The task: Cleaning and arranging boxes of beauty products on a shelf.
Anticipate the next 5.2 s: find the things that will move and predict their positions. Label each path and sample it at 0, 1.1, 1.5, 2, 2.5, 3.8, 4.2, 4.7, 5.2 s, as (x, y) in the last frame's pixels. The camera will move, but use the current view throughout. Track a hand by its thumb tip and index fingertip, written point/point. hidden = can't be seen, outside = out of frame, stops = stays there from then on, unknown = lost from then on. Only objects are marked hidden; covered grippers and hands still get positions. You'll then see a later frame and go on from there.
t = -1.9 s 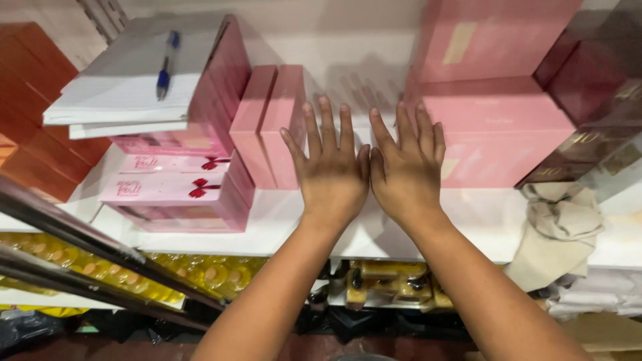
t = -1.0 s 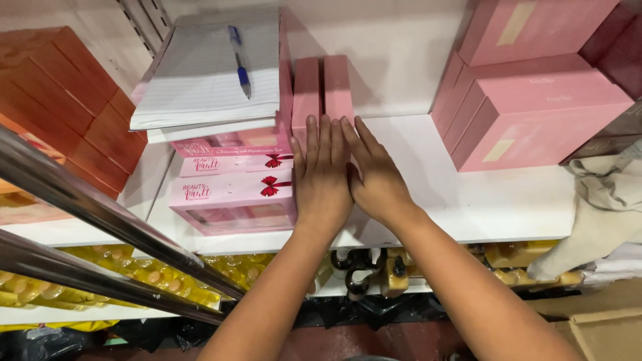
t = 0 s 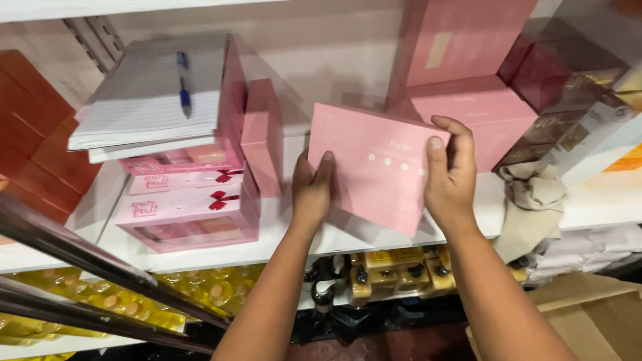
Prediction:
flat pink beauty box: (373, 166) (406, 186) (406, 198) (455, 201) (461, 193) (474, 189) (450, 193) (454, 189) (461, 144)
beige cleaning cloth: (530, 206) (530, 206) (530, 206) (530, 206) (510, 227) (431, 175) (450, 149) (530, 158) (514, 199)
left hand: (330, 155)/(323, 153) (413, 189)/(387, 153) (366, 174)/(358, 159) (419, 169)/(405, 163) (412, 185)/(403, 176) (427, 197)/(404, 180) (433, 206)/(405, 184) (432, 192)/(408, 173) (427, 163)/(398, 149)
right hand: (434, 140)/(436, 121) (431, 186)/(429, 154) (458, 163)/(461, 150) (515, 170)/(516, 162) (532, 191)/(532, 183) (431, 224)/(436, 192) (456, 183)/(464, 151) (535, 149)/(540, 122) (539, 175)/(560, 150)

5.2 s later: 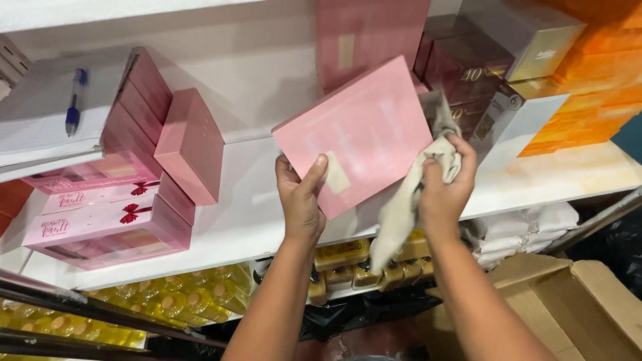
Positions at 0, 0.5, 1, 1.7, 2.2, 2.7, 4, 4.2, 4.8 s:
flat pink beauty box: (356, 137) (356, 128) (346, 106) (347, 150) (355, 167) (405, 158) (359, 124) (364, 127) (350, 138)
beige cleaning cloth: (416, 186) (400, 181) (365, 134) (390, 255) (451, 148) (372, 140) (433, 196) stops
left hand: (321, 158)/(301, 146) (325, 166)/(309, 147) (335, 193)/(315, 154) (336, 155)/(321, 121) (308, 159)/(301, 166) (337, 166)/(331, 166) (355, 190)/(338, 151) (336, 193)/(337, 150) (286, 151)/(287, 144)
right hand: (429, 162)/(445, 137) (363, 208)/(396, 179) (325, 220)/(355, 163) (404, 171)/(407, 131) (450, 142)/(461, 126) (364, 178)/(368, 147) (339, 221)/(388, 131) (342, 223)/(372, 153) (396, 188)/(392, 134)

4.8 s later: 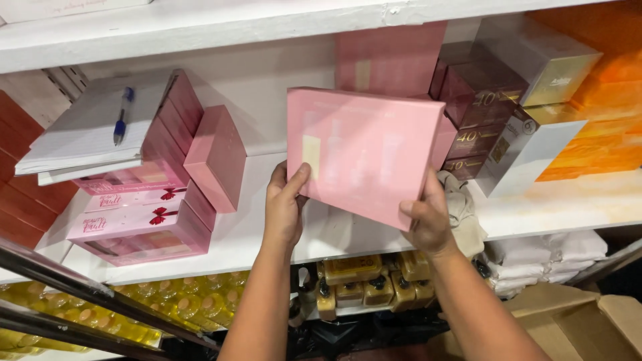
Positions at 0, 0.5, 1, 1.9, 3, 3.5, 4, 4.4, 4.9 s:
flat pink beauty box: (361, 155) (391, 106) (391, 77) (393, 72) (392, 78) stops
flat pink beauty box: (216, 157) (216, 157) (216, 157) (216, 157) (216, 157) (216, 157) (216, 157) (201, 136) (213, 153)
left hand: (302, 166)/(304, 159) (327, 135)/(319, 120) (343, 107)/(331, 96) (376, 135)/(348, 105) (333, 147)/(308, 115) (264, 169)/(234, 139) (226, 181)/(192, 149) (214, 182)/(202, 156) (216, 202)/(222, 163)
right hand: (403, 204)/(402, 153) (438, 132)/(453, 107) (436, 102)/(461, 59) (391, 126)/(412, 89) (342, 154)/(352, 113) (271, 180)/(277, 141) (225, 182)/(227, 143) (218, 181)/(212, 143) (228, 173)/(230, 143)

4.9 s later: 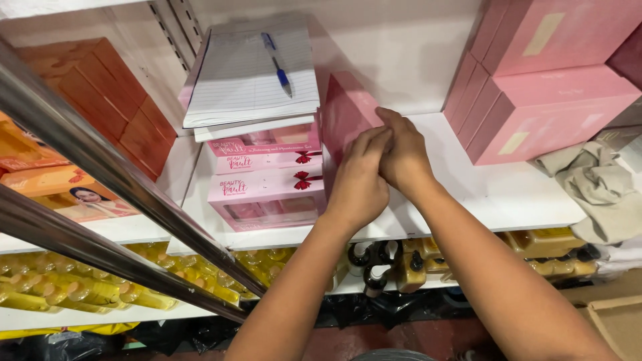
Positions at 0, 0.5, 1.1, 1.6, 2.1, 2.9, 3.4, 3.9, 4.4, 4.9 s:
flat pink beauty box: (348, 120) (431, 162) (517, 180) (520, 180) (519, 181) (521, 191) (511, 183) (510, 177) (588, 184) (579, 170)
beige cleaning cloth: (597, 186) (597, 186) (597, 186) (602, 224) (605, 118) outside (596, 216) (611, 140) (610, 146) (632, 137)
left hand: (374, 176)/(389, 131) (400, 143)/(358, 126) (503, 163)/(476, 158) (518, 170)/(479, 157) (514, 180)/(481, 149) (531, 187)/(500, 163) (484, 177)/(479, 172) (481, 169)/(484, 172) (543, 190)/(538, 136) (549, 141)/(561, 143)
right hand: (374, 144)/(380, 109) (488, 132)/(491, 121) (638, 146)/(635, 135) (582, 182)/(581, 170) (584, 145)/(591, 111) outside (600, 187)/(621, 172) (556, 182)/(579, 141) (579, 195)/(580, 164) (564, 174)/(615, 119)

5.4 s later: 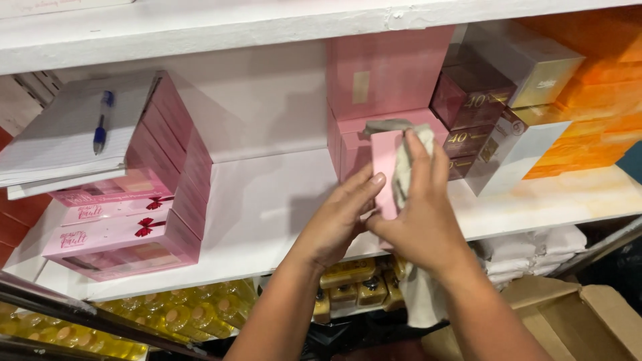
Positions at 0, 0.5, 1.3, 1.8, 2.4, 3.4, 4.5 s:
flat pink beauty box: (388, 180) (401, 195) (385, 216) (373, 218) (352, 209) (371, 198) (388, 158)
beige cleaning cloth: (413, 170) (448, 208) (382, 205) (420, 200) (406, 202) (447, 199) (447, 199)
left hand: (379, 179)/(388, 162) (372, 199)/(356, 196) (334, 194)/(337, 203) (337, 191)/(335, 204) (310, 177)/(312, 188) (386, 174)/(352, 160) (327, 156)/(328, 154)
right hand: (375, 220)/(414, 129) (447, 192)/(459, 155) (351, 228)/(353, 192) (396, 216)/(396, 195) (397, 223)/(397, 204) (371, 206)/(397, 162) (447, 167)/(447, 139)

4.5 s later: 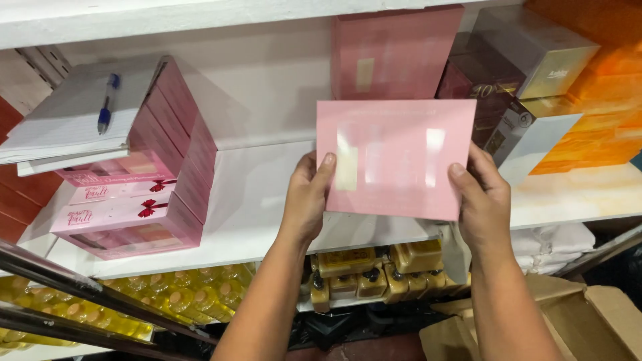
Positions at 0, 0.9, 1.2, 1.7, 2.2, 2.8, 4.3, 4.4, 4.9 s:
flat pink beauty box: (393, 158) (402, 72) (399, 74) (393, 74) (404, 74) stops
left hand: (330, 155)/(332, 152) (352, 85)/(335, 62) (356, 90)/(335, 69) (348, 117)/(321, 96) (359, 111)/(336, 90) (357, 108)/(337, 90) (327, 167)/(300, 130) (313, 179)/(286, 140) (252, 205)/(225, 166)
right hand: (455, 170)/(457, 141) (432, 124)/(463, 80) (425, 121)/(459, 80) (391, 135)/(436, 89) (391, 138)/(423, 88) (388, 139)/(418, 91) (336, 184)/(343, 131) (323, 189)/(329, 137) (263, 209)/(269, 156)

